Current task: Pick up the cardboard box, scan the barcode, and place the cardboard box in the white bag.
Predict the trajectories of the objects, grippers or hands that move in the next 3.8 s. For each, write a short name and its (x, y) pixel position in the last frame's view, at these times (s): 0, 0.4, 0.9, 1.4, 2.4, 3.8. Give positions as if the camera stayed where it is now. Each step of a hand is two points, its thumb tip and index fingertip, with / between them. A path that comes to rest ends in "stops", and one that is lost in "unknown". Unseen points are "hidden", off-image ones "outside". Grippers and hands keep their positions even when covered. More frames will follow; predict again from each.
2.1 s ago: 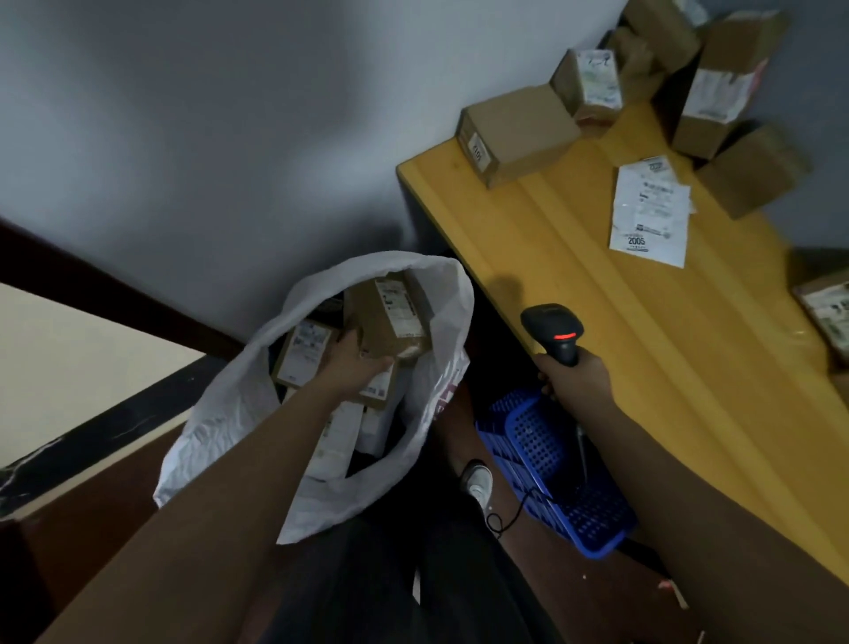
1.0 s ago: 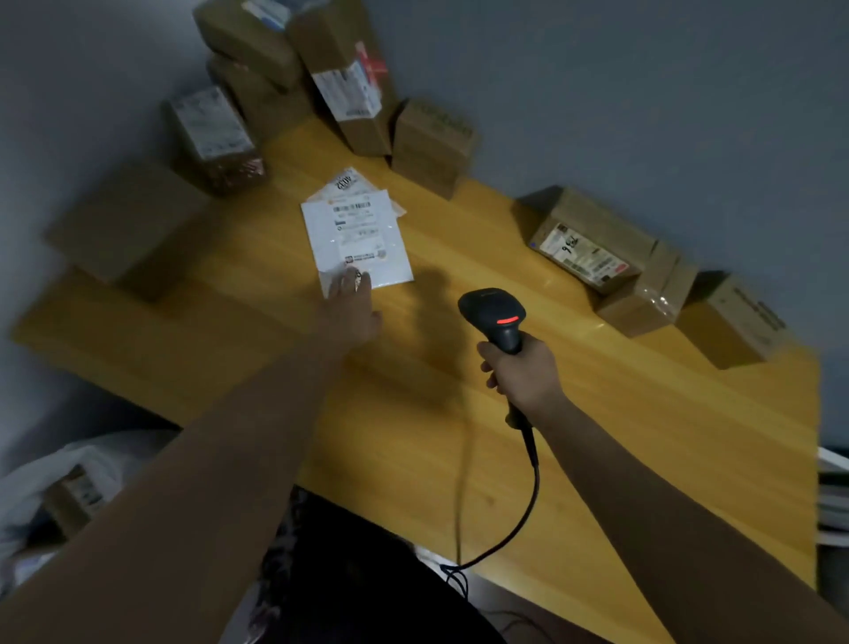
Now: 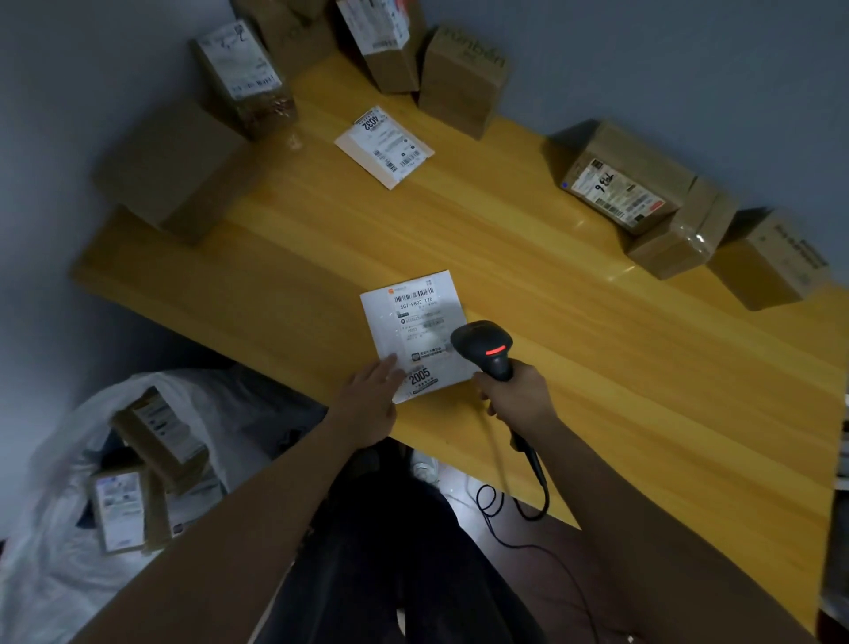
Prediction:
black handheld barcode scanner: (484, 347) (466, 345) (437, 311) (442, 314) (518, 352) (314, 460)
flat white mailer marked 2005: (418, 333) (415, 336) (405, 339) (405, 339) (454, 398) (149, 573)
left hand: (394, 398)/(406, 364) (378, 391)/(387, 357) (370, 376)/(376, 342) (366, 379)/(371, 346) (394, 387)/(395, 399) (153, 551)/(159, 545)
right hand: (478, 379)/(485, 389) (462, 376)/(463, 383) (434, 341)/(434, 349) (439, 347)/(439, 354) (508, 386)/(513, 393) (306, 498)/(315, 497)

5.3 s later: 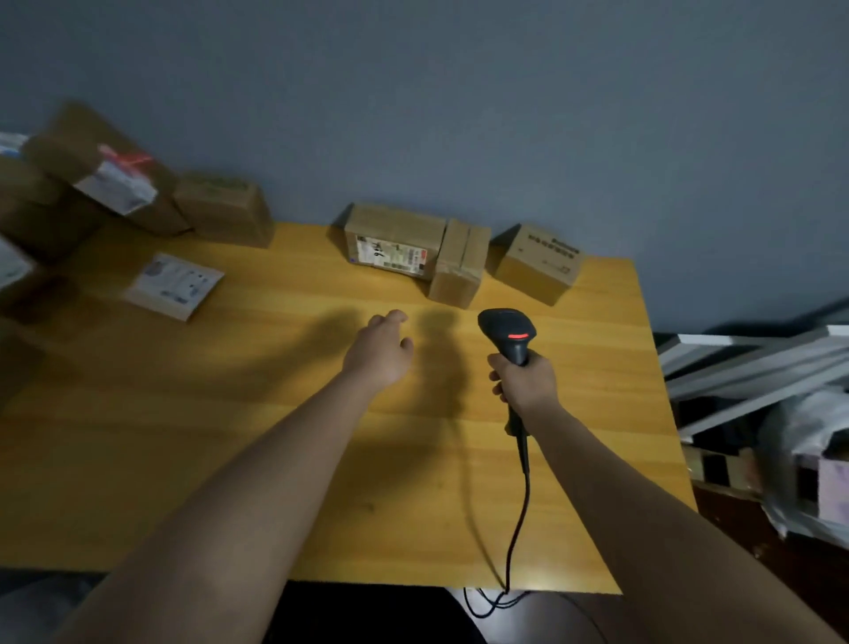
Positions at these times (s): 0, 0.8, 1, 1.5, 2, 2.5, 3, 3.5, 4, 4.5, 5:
black handheld barcode scanner: (509, 332) (528, 322) (521, 326) (478, 387) (435, 412) (424, 431) (423, 447) (398, 447) (405, 429) (360, 465) (363, 466)
small taped cardboard box: (459, 263) (460, 280) (458, 319) (372, 409) (327, 474) (333, 458) (293, 451) (302, 453) (343, 444) (335, 444) (335, 444)
left hand: (407, 333)/(403, 314) (476, 311)/(467, 292) (476, 334)/(441, 298) (381, 437)/(357, 373) (321, 430)/(322, 418) (368, 485)/(297, 435) (290, 488)/(238, 461) (307, 482)/(257, 431) (327, 481)/(298, 440) (291, 488)/(279, 459) (281, 495)/(274, 469)
right hand: (493, 357)/(494, 362) (512, 345)/(513, 348) (506, 348)/(507, 353) (468, 419)/(468, 421) (426, 445)/(430, 448) (414, 465)/(419, 467) (413, 483)/(417, 486) (389, 483)/(394, 485) (398, 467)/(403, 473) (373, 504)/(378, 514) (376, 505)/(382, 514)

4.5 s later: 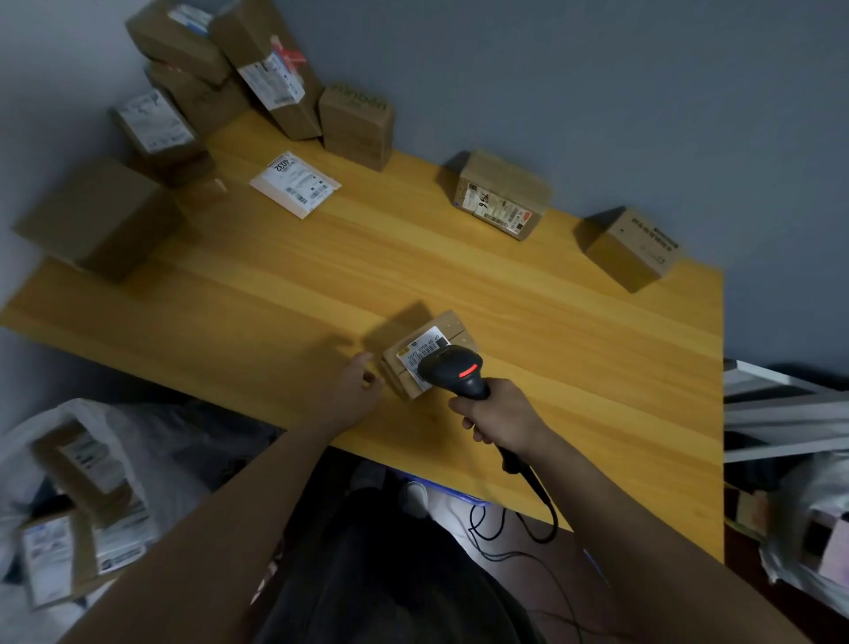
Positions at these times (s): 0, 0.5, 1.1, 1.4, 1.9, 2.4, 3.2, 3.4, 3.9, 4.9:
black handheld barcode scanner: (454, 370) (457, 372) (501, 355) (457, 353) (185, 428) (146, 448) (222, 374) (274, 319) (292, 232) (342, 234)
small taped cardboard box: (424, 353) (424, 353) (431, 352) (358, 371) (34, 542) (52, 553) outside stops
wide cardboard box marked 1-2: (100, 218) (100, 218) (100, 218) (100, 218) (100, 218) (100, 218) (100, 218) (100, 218) (98, 213) (265, 294)
left hand: (382, 378)/(372, 353) (373, 381)/(366, 360) (437, 390)/(404, 331) (376, 413)/(317, 371) (47, 604)/outside outside (51, 441)/(69, 449) (127, 348)/(137, 343) (141, 254)/(109, 223) (213, 283)/(164, 275)
right hand: (459, 405)/(460, 414) (461, 406)/(465, 414) (492, 388)/(495, 392) (454, 390)/(458, 391) (213, 462)/(221, 466) (161, 483)/(175, 484) (226, 412)/(236, 416) (276, 355)/(285, 361) (293, 263)/(296, 266) (328, 261)/(331, 263)

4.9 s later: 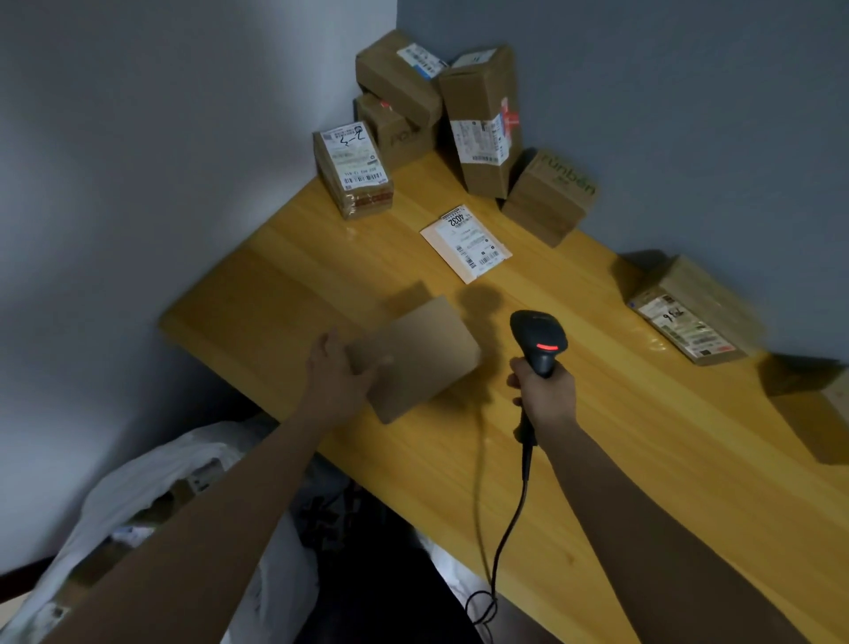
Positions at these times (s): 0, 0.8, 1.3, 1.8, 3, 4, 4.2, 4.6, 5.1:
black handheld barcode scanner: (539, 339) (627, 440) (615, 479) (596, 490) (570, 480) (621, 480) (605, 482) (497, 507) (279, 571)
wide cardboard box marked 1-2: (414, 359) (482, 411) (483, 439) (491, 447) (493, 438) (522, 473) (512, 494) (347, 553) outside
left hand: (390, 358)/(333, 326) (483, 428)/(459, 353) (450, 473)/(455, 411) (457, 510)/(457, 453) (446, 459)/(465, 419) (503, 484)/(456, 425) (491, 508)/(448, 438) (323, 570)/(271, 502) outside
right hand: (513, 363)/(517, 366) (591, 459)/(592, 465) (585, 506)/(587, 508) (591, 533)/(597, 541) (580, 517)/(598, 523) (609, 515)/(614, 514) (592, 516)/(597, 515) (482, 547)/(489, 546) (268, 617)/(286, 609)

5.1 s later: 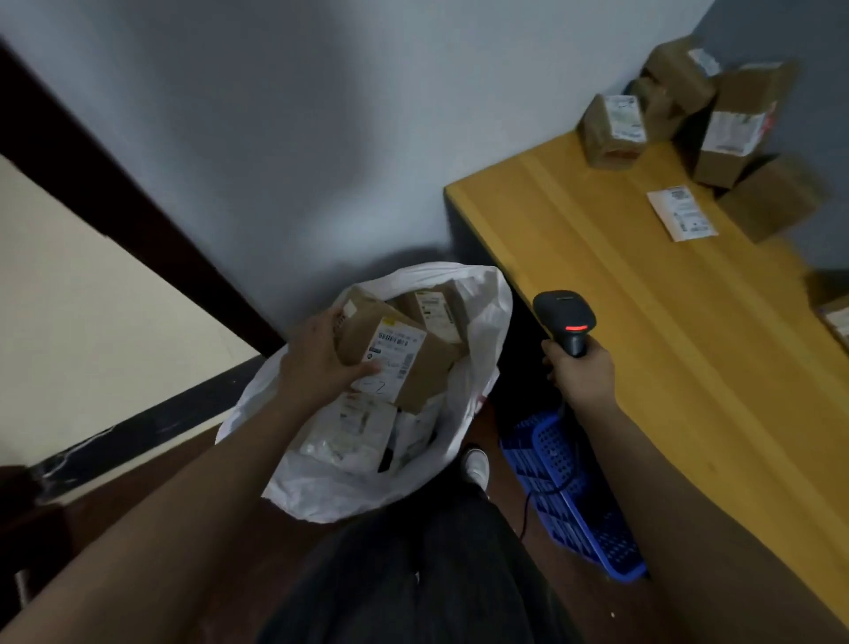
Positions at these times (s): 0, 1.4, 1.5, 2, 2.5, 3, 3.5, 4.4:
black handheld barcode scanner: (565, 319) (659, 358) (694, 353) outside (830, 270) (783, 298) (753, 367) (756, 372)
wide cardboard box marked 1-2: (394, 356) (448, 421) stops
small pale mailer marked 4032: (682, 214) (682, 214) (682, 214) (682, 214) (681, 213) (690, 291) (674, 337) (667, 343)
left hand: (388, 364)/(346, 315) (503, 328)/(495, 335) (541, 319)/(531, 324) (729, 285)/(708, 281) (698, 256)/(689, 227) (681, 307)/(671, 310) (670, 316)/(676, 298) (663, 325)/(661, 294)
right hand: (547, 345)/(552, 350) (638, 380)/(641, 387) (674, 377)/(675, 384) outside (807, 288)/(814, 286) (770, 316)/(769, 319) (754, 391)/(750, 396) (752, 392)/(748, 395)

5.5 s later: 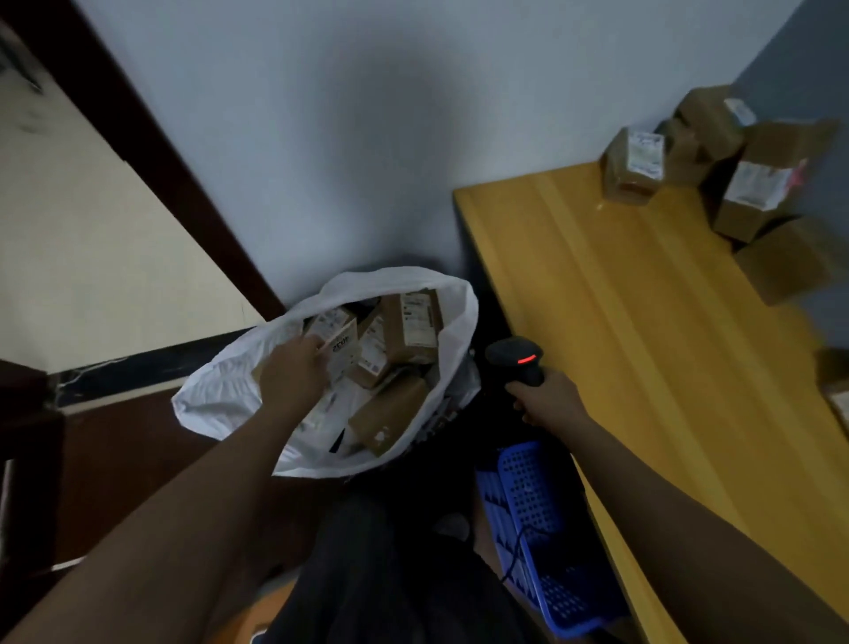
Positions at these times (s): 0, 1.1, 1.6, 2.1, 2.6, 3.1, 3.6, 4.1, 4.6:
black handheld barcode scanner: (515, 360) (717, 350) outside outside (825, 357) (773, 402) (770, 411) (786, 430) (682, 360)
small pale mailer marked 4032: (334, 343) hidden hidden hidden hidden hidden hidden hidden (393, 318)
small runben cardboard box: (788, 259) (788, 259) (788, 259) (769, 274) (722, 338) (688, 377) (694, 379) (683, 394) (551, 352)
left hand: (317, 352)/(313, 363) (627, 287)/(621, 286) (776, 231)/(766, 217) (795, 275)/(828, 253) (729, 335)/(746, 289) (691, 345)/(694, 316) (679, 346)/(711, 319) (656, 376)/(748, 358) (583, 394)/(541, 305)
right hand: (511, 387)/(515, 392) (695, 370)/(695, 374) (831, 286)/(826, 291) (836, 341)/(836, 344) (802, 369)/(802, 373) (766, 421)/(764, 430) (766, 434)/(762, 443) (772, 450)/(769, 455) (669, 383)/(669, 395)

